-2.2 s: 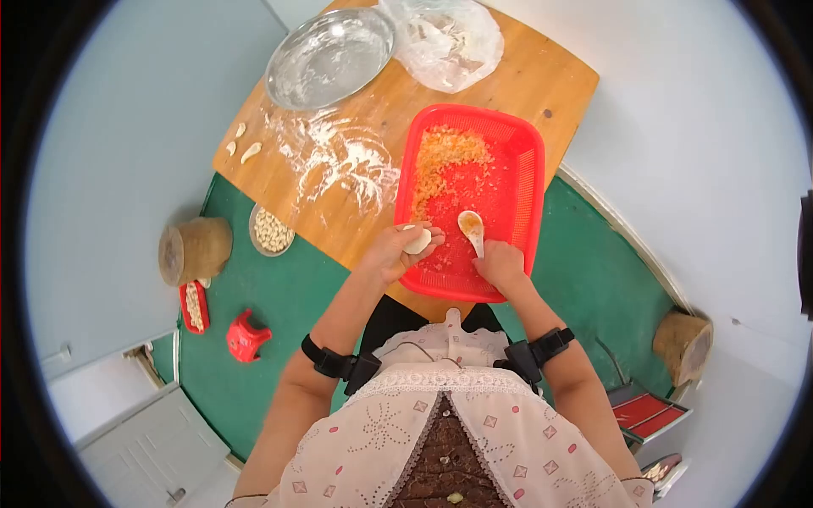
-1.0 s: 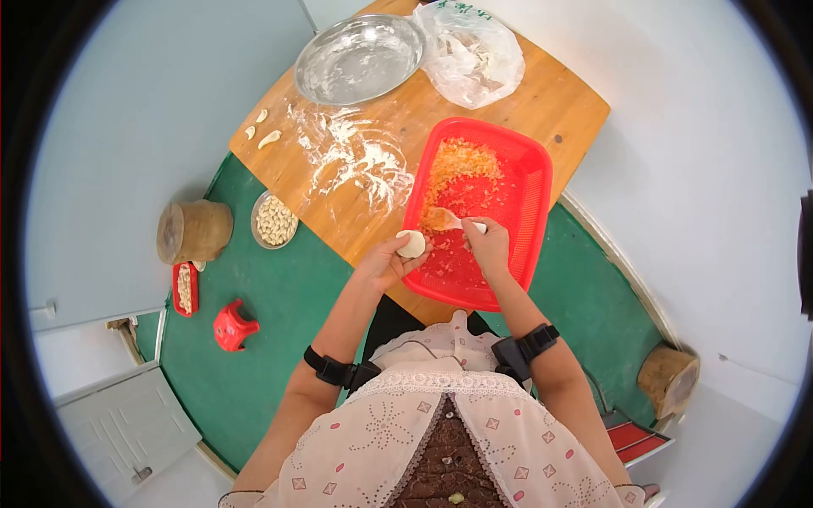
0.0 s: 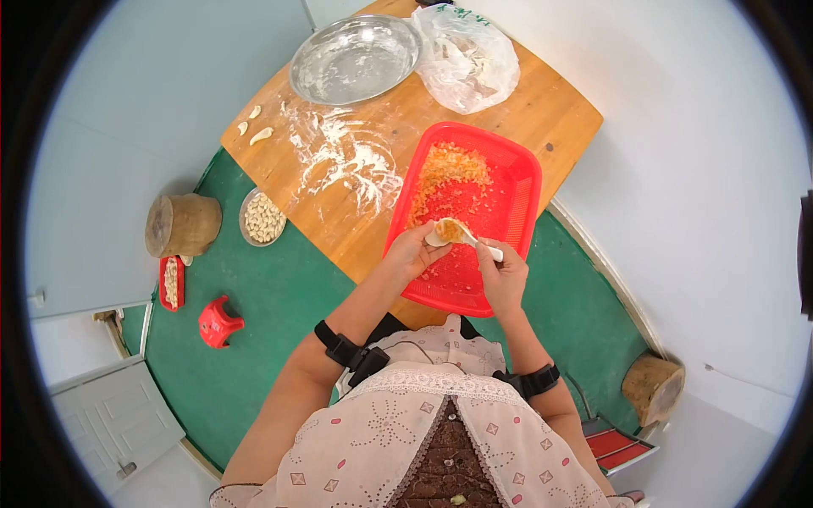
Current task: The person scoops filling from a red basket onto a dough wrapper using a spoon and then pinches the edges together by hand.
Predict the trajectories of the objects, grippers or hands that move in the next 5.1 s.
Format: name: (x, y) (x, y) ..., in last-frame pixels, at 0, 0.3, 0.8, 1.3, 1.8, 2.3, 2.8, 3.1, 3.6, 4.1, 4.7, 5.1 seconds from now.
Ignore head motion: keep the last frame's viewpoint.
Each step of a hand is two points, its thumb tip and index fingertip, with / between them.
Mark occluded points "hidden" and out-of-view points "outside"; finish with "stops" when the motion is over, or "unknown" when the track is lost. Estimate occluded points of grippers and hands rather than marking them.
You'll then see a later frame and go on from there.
white soup spoon: (466, 237) (463, 237) (465, 233) (470, 231) (475, 231) (482, 230) (486, 226) (488, 237) (462, 249) (459, 242) stops
dough wrapper: (438, 236) (438, 234) (442, 231) (446, 229) (447, 231) (450, 231) (452, 235) (449, 235) (431, 250) (421, 256) (429, 246) (433, 247)
left hand: (430, 219)/(443, 222) (432, 221)/(445, 223) (438, 220)/(450, 220) (445, 221)/(455, 218) (443, 220)/(455, 218) (443, 222)/(458, 220) (451, 227)/(461, 225) (444, 228)/(456, 228) (422, 240)/(438, 241) (416, 242)/(434, 244) (423, 234)/(439, 235) (427, 239)/(442, 239)
right hand: (481, 247)/(481, 242) (472, 249)/(476, 242) (475, 253)/(479, 245) (480, 250)/(485, 242) (491, 246)/(493, 240) (509, 240)/(505, 237) (521, 240)/(514, 239) (512, 246)/(508, 248) (472, 272)/(479, 258) (418, 278)/(430, 249) (437, 265)/(443, 241) (439, 265)/(446, 241)

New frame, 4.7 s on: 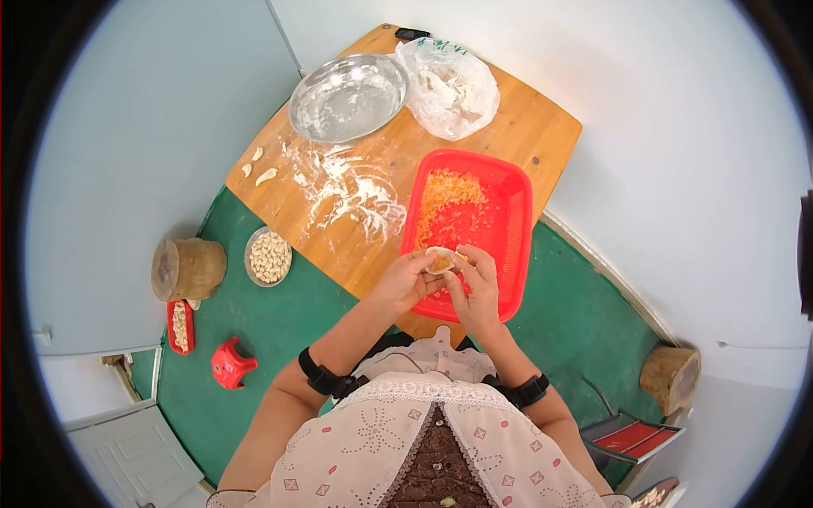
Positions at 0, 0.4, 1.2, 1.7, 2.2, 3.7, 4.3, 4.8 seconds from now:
dough wrapper: (440, 260) (443, 261) (445, 264) (442, 263) (445, 267) (443, 264) (413, 258) (396, 251)
left hand: (433, 251)/(447, 251) (437, 255)/(450, 253) (437, 260)/(451, 255) (435, 257)/(449, 254) (433, 252)/(452, 256) (436, 259)/(449, 255) (408, 250)/(422, 252) (395, 245)/(406, 250)
right hand: (449, 277)/(452, 254) (450, 277)/(455, 253) (448, 279)/(451, 257) (448, 282)/(451, 260) (444, 280)/(448, 254) (459, 277)/(469, 271) (422, 280)/(426, 264) (394, 266)/(394, 259)

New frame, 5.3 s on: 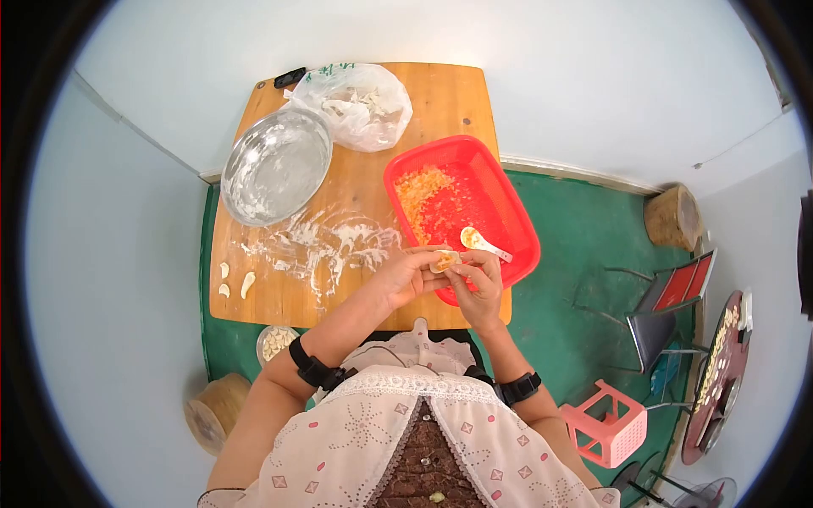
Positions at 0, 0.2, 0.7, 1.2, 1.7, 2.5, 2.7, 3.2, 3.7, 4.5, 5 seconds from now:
dough wrapper: (445, 262) (449, 262) (459, 262) (460, 260) (463, 256) (456, 263) (456, 263) (456, 270) (454, 280) (454, 283) (464, 284)
left hand: (438, 253)/(448, 250) (445, 256)/(455, 252) (453, 255)/(464, 250) (458, 254)/(465, 249) (461, 250)/(467, 245) (454, 256)/(460, 252) (454, 256)/(460, 252) (454, 259)/(462, 259) (455, 267)/(466, 271) (459, 277)/(469, 274) (464, 279)/(480, 275)
right hand: (450, 273)/(456, 268) (455, 272)/(461, 267) (464, 272)/(475, 259) (466, 274)/(476, 258) (473, 265)/(480, 253) (481, 261)/(483, 255) (470, 269)/(476, 252) (470, 283)/(478, 261) (465, 295)/(468, 284) (461, 286)/(466, 280) (469, 282)/(475, 270)

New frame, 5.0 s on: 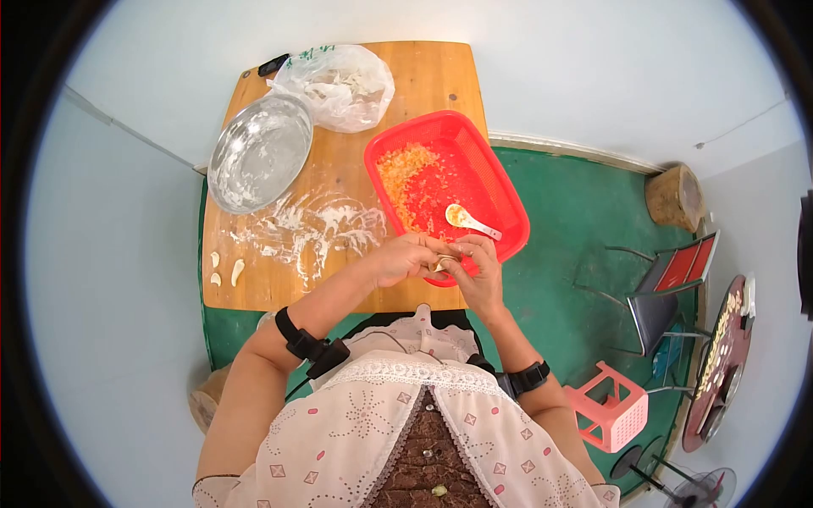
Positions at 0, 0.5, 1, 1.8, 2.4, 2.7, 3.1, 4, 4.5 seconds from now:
dough wrapper: (442, 264) (443, 270) (447, 269) (449, 260) (459, 267) (456, 270) stops
right hand: (448, 262)/(454, 249) (452, 269)/(455, 259) (455, 270)/(459, 265) (459, 264)/(462, 258) (456, 274)/(464, 256) (464, 280)/(469, 264) (463, 282)/(472, 269) (459, 279)/(463, 266) (460, 281)/(469, 273)

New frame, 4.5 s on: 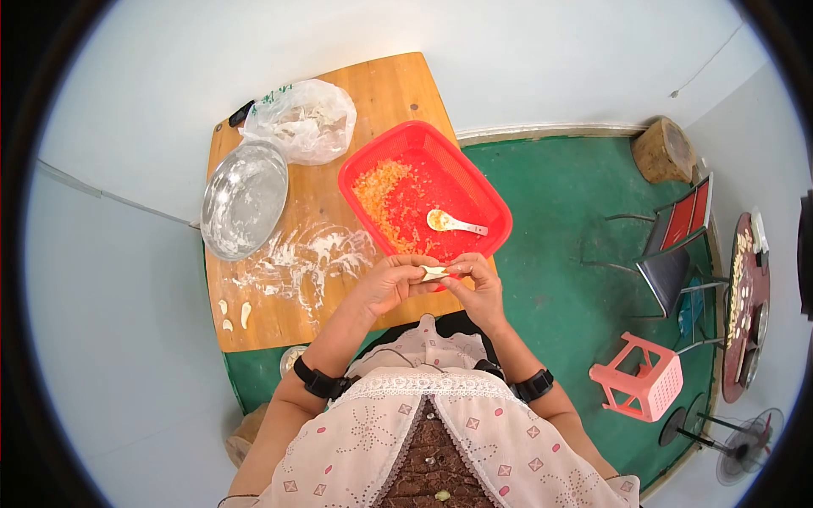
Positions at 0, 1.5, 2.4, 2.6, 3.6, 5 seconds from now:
right hand: (444, 282)/(452, 273) (439, 289)/(441, 273) (444, 288)/(445, 270) (447, 284)/(445, 271) (447, 281)/(446, 273) (433, 287)/(435, 265)

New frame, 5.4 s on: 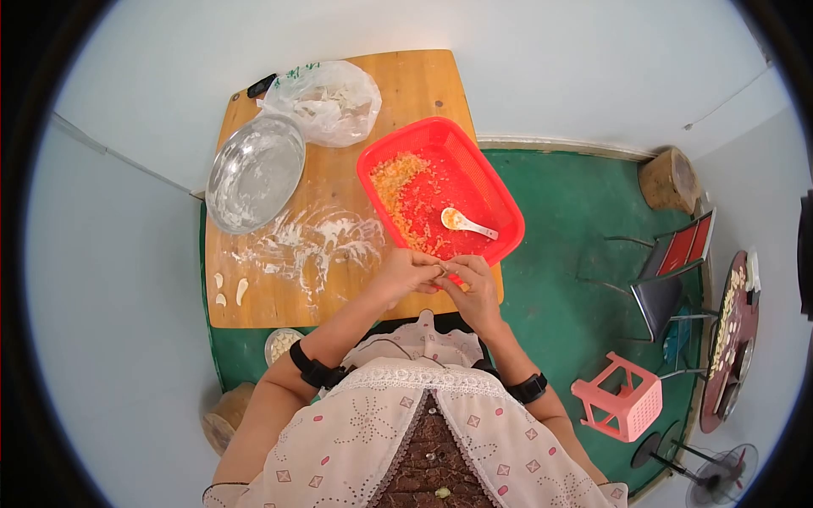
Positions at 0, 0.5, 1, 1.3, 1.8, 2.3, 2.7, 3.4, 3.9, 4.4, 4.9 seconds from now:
dough wrapper: (442, 269) (444, 271) (445, 275) (454, 262) (451, 262) (452, 271) (452, 273) (450, 269) (445, 271) (439, 249) (438, 227)
left hand: (440, 269)/(445, 267) (441, 272)/(447, 269) (440, 273)/(448, 270) (443, 277)/(455, 263) (450, 271)/(456, 263) (451, 280)/(458, 265) (451, 281)/(457, 267) (452, 278)/(457, 268) (447, 278)/(452, 266) (440, 258)/(445, 250) (439, 233)/(444, 228)
right hand: (441, 280)/(447, 264) (444, 279)/(450, 268) (446, 281)/(453, 274) (461, 266)/(462, 264) (457, 267)/(456, 263) (454, 275)/(457, 262) (455, 274)/(456, 267) (453, 273)/(455, 264) (450, 270)/(450, 265) (445, 249)/(442, 240) (444, 219)/(441, 217)

